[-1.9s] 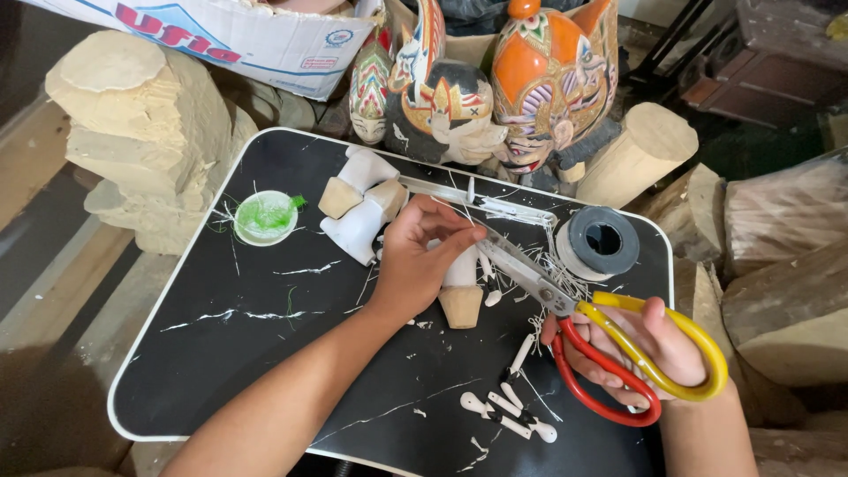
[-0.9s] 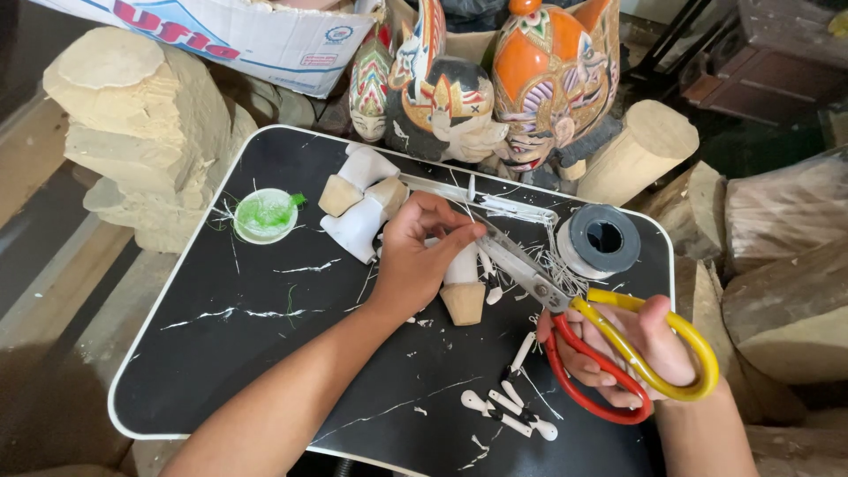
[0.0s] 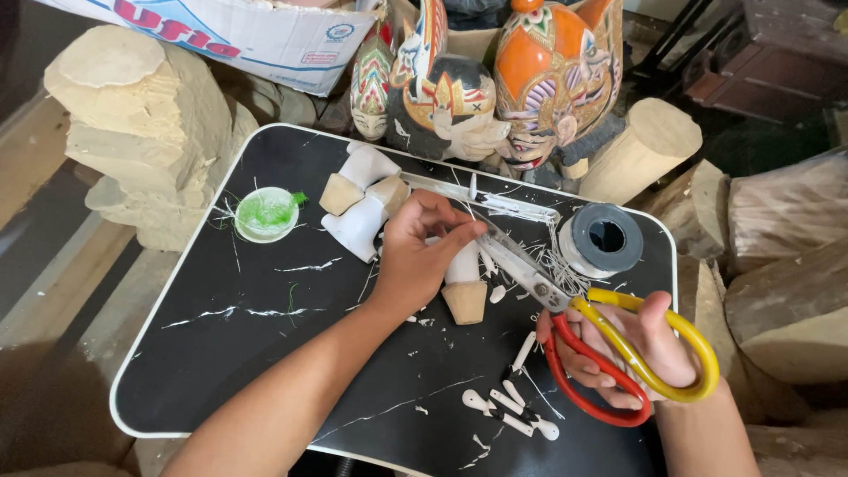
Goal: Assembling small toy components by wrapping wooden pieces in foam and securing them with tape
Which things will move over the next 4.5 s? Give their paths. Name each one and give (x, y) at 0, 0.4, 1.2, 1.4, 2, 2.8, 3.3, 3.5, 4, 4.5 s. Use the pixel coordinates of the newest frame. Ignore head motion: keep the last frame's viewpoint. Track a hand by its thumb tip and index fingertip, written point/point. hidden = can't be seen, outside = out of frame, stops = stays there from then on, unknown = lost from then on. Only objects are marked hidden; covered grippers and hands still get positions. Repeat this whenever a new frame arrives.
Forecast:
scissors with red and yellow handles: (566, 306) (566, 304) (598, 276) (586, 269) (554, 282) (540, 270) stops
left hand: (481, 228)/(451, 221) (481, 227)/(451, 222) (470, 218)/(449, 213) (481, 227)/(461, 216) (469, 239)/(482, 242) (501, 287)/(499, 273) (499, 287)/(501, 277) (498, 285)/(503, 278) (496, 284)/(500, 273) (497, 280)/(497, 280)
right hand: (667, 303)/(543, 340) (674, 298)/(538, 336) (686, 309)/(557, 294) (575, 281)/(555, 278) (549, 316)/(569, 290) (517, 297)/(515, 281) (513, 292)/(510, 286) (511, 294)/(510, 286) (513, 292)/(512, 285) (507, 294)/(510, 286)

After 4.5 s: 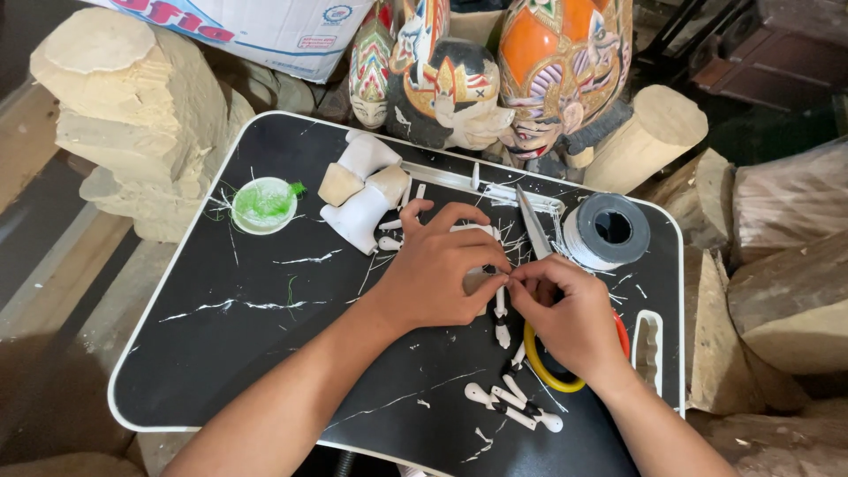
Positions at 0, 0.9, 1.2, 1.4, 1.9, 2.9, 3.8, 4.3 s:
white wooden puppet torso with one arm: (474, 274) (472, 276) (472, 276) (472, 276) (475, 280) (474, 283) (476, 301) (478, 300)
left hand: (502, 273)/(502, 273) (490, 277)/(494, 277) (491, 277)/(493, 280) (490, 274)/(489, 279) (491, 274)/(486, 277) (490, 275)/(483, 277) (494, 263)/(487, 269) (495, 270)/(486, 271)

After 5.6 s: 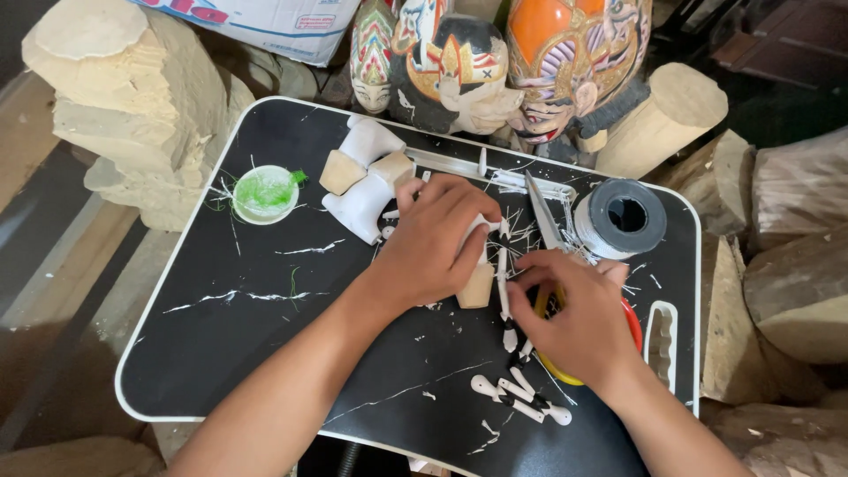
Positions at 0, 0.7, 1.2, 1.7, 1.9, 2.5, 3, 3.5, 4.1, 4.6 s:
white wooden puppet torso with one arm: (476, 258) (474, 257) (478, 256) (504, 243) (505, 246) (505, 252) stops
white jointed puppet arm: hidden hidden hidden hidden hidden (422, 304) (422, 304) (434, 284) (436, 275) (477, 267)
left hand: (483, 231)/(492, 222) (470, 222)/(452, 217) (494, 251)/(474, 200) (514, 261)/(488, 190) (518, 265)/(494, 197) (517, 260)/(497, 207) (463, 209)/(482, 196) (451, 249)/(447, 248) (421, 247)/(429, 242) (471, 245)/(476, 236)
right hand: (507, 292)/(515, 271) (518, 286)/(509, 263) (530, 270)/(533, 255) (552, 261)/(581, 204) (536, 260)/(561, 204) (486, 312)/(532, 208) (487, 306)/(532, 214) (486, 308)/(527, 210) stops

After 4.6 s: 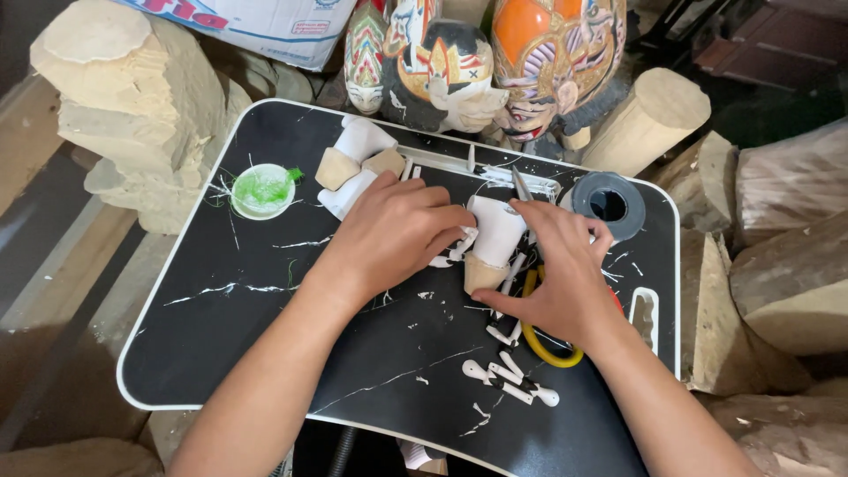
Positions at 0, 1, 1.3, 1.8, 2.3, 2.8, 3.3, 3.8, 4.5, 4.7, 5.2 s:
white jointed puppet arm: (460, 246) (449, 234) (447, 232) (448, 233) (442, 242) (442, 248) (430, 216) (438, 233) (453, 222) (485, 233) (503, 250)
left hand: (458, 233)/(463, 225) (454, 222)/(464, 210) (450, 223)/(453, 212) (443, 229)/(459, 196) (438, 240)/(465, 191) (439, 251)/(465, 194) (440, 209)/(449, 160) (453, 233)/(476, 209) (452, 227)/(486, 199) (492, 252)/(512, 216) (503, 267)/(520, 240)
right hand: (473, 297)/(509, 200) (473, 297)/(508, 201) (475, 297)/(509, 203) (475, 298)/(508, 203) (473, 297)/(511, 202) (473, 296)/(512, 204) (473, 295)/(509, 202) (569, 243)/(551, 227) (527, 255)/(528, 226) (514, 262)/(523, 227) (530, 246)/(546, 211)

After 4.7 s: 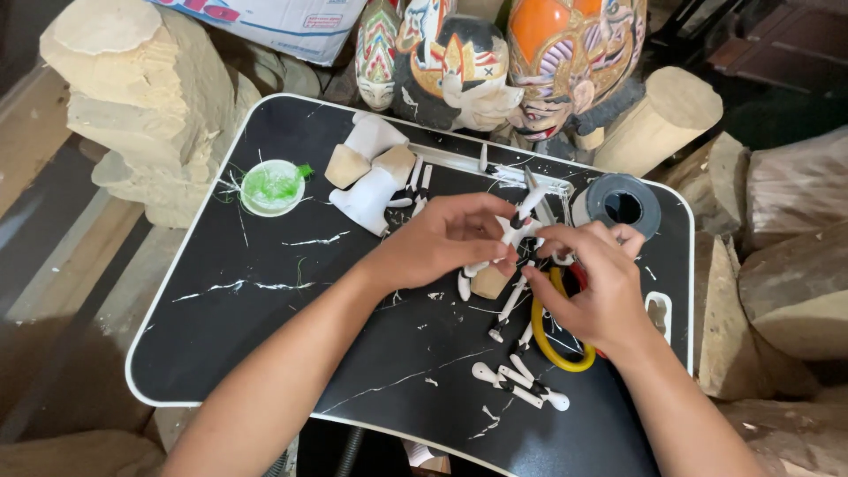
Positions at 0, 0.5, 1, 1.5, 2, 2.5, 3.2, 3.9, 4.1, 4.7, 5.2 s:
white jointed puppet arm: (504, 240) (519, 256) (499, 250) (500, 253) (499, 253) (520, 256) stops
left hand: (506, 256)/(526, 220) (516, 272)/(534, 244) (470, 217)/(498, 208) (447, 227)/(450, 211) (465, 218)/(467, 211) (499, 225)/(497, 228) (491, 209)/(495, 212) (492, 208)/(495, 212) (491, 208)/(495, 211) (494, 211)/(500, 218) (489, 209)/(494, 213)
right hand: (526, 266)/(537, 231) (543, 250)/(560, 215) (545, 248)/(552, 229) (545, 251)/(550, 232) (544, 251)/(546, 235) (525, 262)/(530, 246) (528, 261)/(536, 236) stops

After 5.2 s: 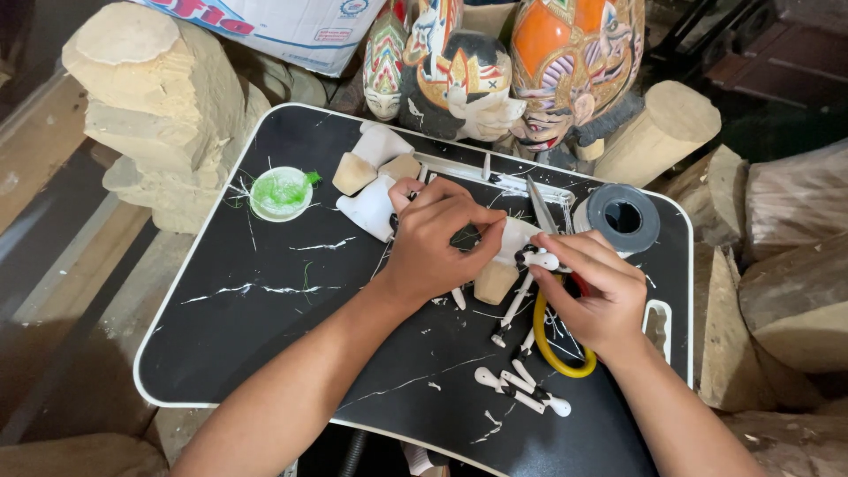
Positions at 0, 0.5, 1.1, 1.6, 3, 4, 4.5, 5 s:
left hand: (494, 215)/(499, 220) (493, 214)/(496, 221) (501, 225)/(505, 229) (512, 238)/(515, 244) (518, 240)/(519, 244) stops
right hand: (529, 267)/(538, 240) (529, 266)/(537, 239) (530, 265)/(540, 239) (535, 260)/(542, 241) (533, 262)/(540, 245) (539, 259)/(544, 249) stops

